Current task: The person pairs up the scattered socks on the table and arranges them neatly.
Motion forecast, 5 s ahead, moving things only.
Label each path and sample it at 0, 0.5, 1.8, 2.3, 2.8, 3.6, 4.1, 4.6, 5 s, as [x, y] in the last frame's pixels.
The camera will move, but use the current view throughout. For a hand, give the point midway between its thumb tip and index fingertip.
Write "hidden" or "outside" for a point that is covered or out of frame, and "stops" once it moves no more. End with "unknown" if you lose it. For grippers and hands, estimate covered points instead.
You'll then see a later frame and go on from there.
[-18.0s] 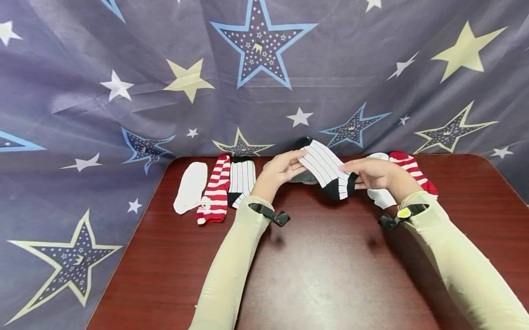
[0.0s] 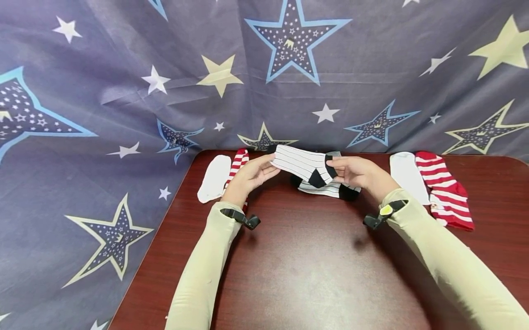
white pinstriped sock with black heel and toe: [302, 164] [317, 166] [326, 178] [325, 181] [324, 184] stops
left hand: [269, 156] [278, 159] [294, 171] [292, 175] [289, 178] [287, 177] [286, 180] stops
right hand: [321, 161] [334, 160] [343, 168] [342, 171] [339, 173] [339, 178] [340, 181] stops

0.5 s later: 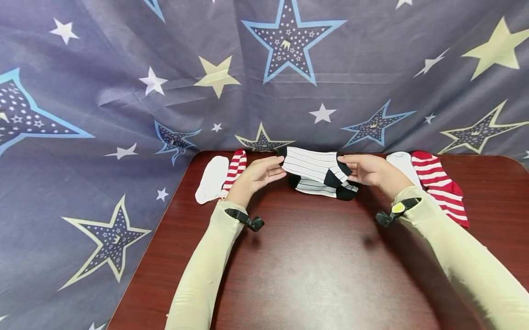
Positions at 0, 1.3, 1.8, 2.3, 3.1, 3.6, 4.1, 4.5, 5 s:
white pinstriped sock with black heel and toe: [314, 166] [323, 178] [323, 181] [321, 184] stops
left hand: [275, 159] [291, 172] [289, 176] [287, 178] [285, 177] [284, 181] stops
right hand: [331, 160] [341, 168] [339, 171] [337, 172] [336, 178] [337, 181] stops

